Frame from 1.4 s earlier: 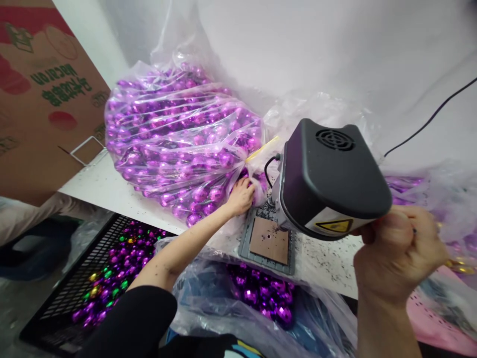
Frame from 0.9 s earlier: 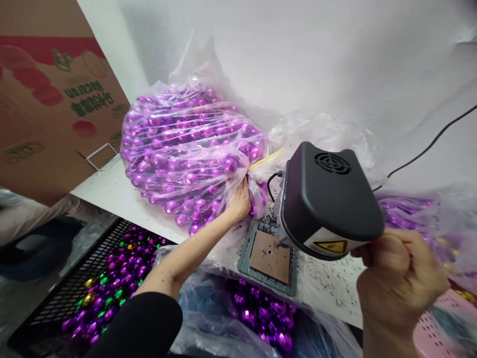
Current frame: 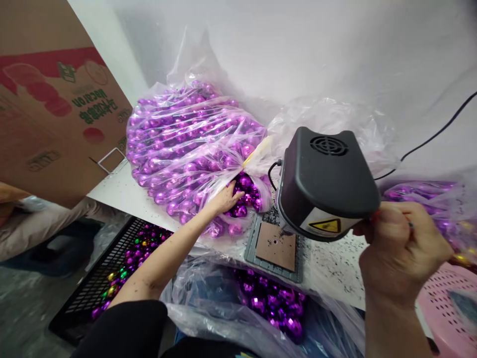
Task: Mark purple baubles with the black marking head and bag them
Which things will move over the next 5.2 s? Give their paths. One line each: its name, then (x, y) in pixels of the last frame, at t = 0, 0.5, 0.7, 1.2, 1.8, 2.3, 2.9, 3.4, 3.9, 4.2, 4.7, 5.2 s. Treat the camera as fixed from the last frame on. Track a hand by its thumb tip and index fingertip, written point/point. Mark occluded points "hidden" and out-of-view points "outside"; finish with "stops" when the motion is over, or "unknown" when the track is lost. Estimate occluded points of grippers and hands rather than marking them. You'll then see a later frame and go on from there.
red-handled press lever: (374, 221) (380, 218) (383, 213) (386, 203) (388, 201) (389, 202) (377, 268) (354, 274) (338, 278) (397, 237) (394, 210) (395, 200)
purple faceted bauble: hidden (246, 198) (247, 209) (261, 239) (272, 235) (276, 240) (277, 240) (278, 240) (278, 239) (278, 239) hidden hidden
left hand: (243, 190)/(238, 176) (252, 210)/(251, 195) (253, 220)/(249, 197) (258, 234)/(263, 228) (276, 243)/(275, 228) (289, 247)/(286, 235) (287, 249)/(283, 236) (289, 248)/(286, 237) (289, 249)/(284, 233) (286, 248)/(282, 232) (250, 228)/(248, 213) (255, 231)/(256, 218)
right hand: (382, 206)/(363, 213) (387, 200)/(363, 209) (383, 187)/(360, 200) (385, 178)/(363, 194) (389, 177)/(365, 195) (388, 176)/(366, 194) (353, 258)/(352, 244) unknown

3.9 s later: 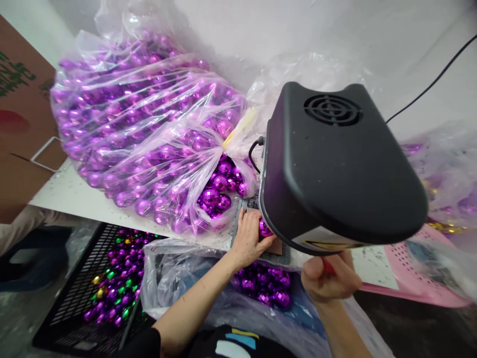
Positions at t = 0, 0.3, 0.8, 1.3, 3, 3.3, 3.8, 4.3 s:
red-handled press lever: (328, 266) (412, 233) (414, 197) (413, 184) (377, 275) (386, 259) (402, 233) (422, 200)
purple faceted bauble: hidden hidden hidden (237, 223) (264, 227) (264, 228) (264, 227) (261, 239)
left hand: (276, 235)/(270, 219) (273, 235)/(268, 218) (234, 220)/(230, 204) (238, 225)/(239, 208) (274, 235)/(270, 224) (275, 236)/(271, 222) (275, 235)/(269, 220) (269, 249)/(267, 229)
right hand: (311, 254)/(311, 251) (404, 217)/(371, 208) (414, 178)/(372, 187) (421, 158)/(371, 176) (339, 258)/(347, 247) unknown

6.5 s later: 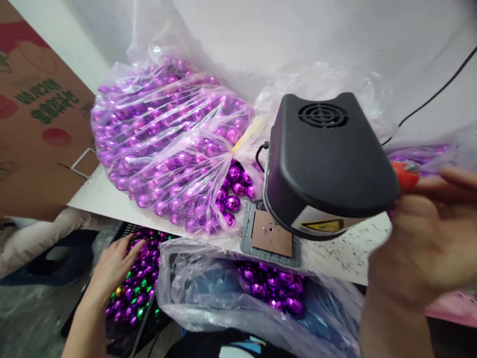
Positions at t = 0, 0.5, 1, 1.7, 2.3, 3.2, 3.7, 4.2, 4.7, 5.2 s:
red-handled press lever: (404, 178) (401, 175) (401, 175) (401, 175) (413, 186) (370, 257) (355, 280) (380, 258) (422, 221) (418, 219)
purple faceted bauble: hidden hidden (252, 215) (270, 231) (271, 226) hidden hidden (273, 230) hidden hidden

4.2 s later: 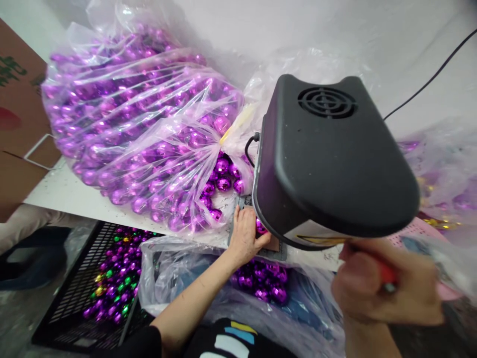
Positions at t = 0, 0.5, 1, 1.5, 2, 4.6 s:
red-handled press lever: (366, 257) (414, 224) (411, 222) (410, 217) (408, 217) (404, 233)
purple faceted bauble: hidden hidden (225, 206) (248, 222) (260, 225) hidden
left hand: (270, 230)/(265, 217) (241, 242)/(243, 226) (229, 215)/(230, 198) (251, 223)/(251, 210) (267, 229)/(263, 215) (243, 188)/(244, 181)

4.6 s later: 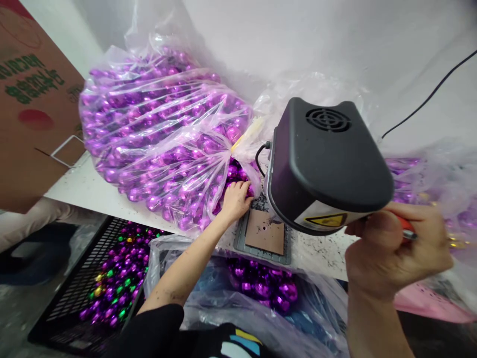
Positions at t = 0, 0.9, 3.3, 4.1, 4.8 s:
red-handled press lever: (399, 227) (397, 179) (385, 233) (400, 216) (403, 183)
purple faceted bauble: (247, 192) (252, 225) (265, 229) hidden hidden
purple faceted bauble: hidden hidden hidden (246, 187) (254, 220)
left hand: (251, 192)/(252, 185) (257, 227)/(255, 217) (276, 235)/(271, 220) (246, 189)/(249, 180) (259, 225)/(256, 210)
right hand: (367, 206)/(360, 206) (384, 156)/(363, 172) (390, 225)/(364, 214) (382, 202)/(362, 202) (401, 160)/(362, 178)

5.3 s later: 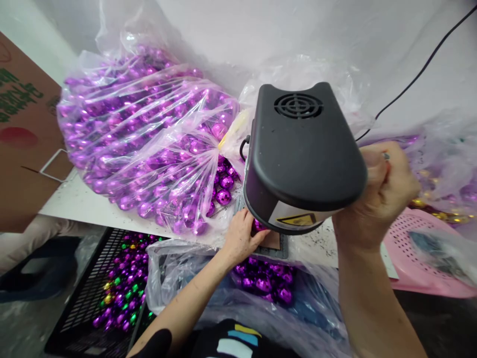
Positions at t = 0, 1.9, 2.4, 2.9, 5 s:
red-handled press lever: (382, 171) hidden (375, 189) (379, 187) hidden
purple faceted bauble: hidden hidden hidden (225, 197) (257, 230)
left hand: (267, 228)/(265, 216) (271, 230)/(266, 217) (281, 286)/(275, 244) (232, 200)/(227, 190) (269, 231)/(267, 216)

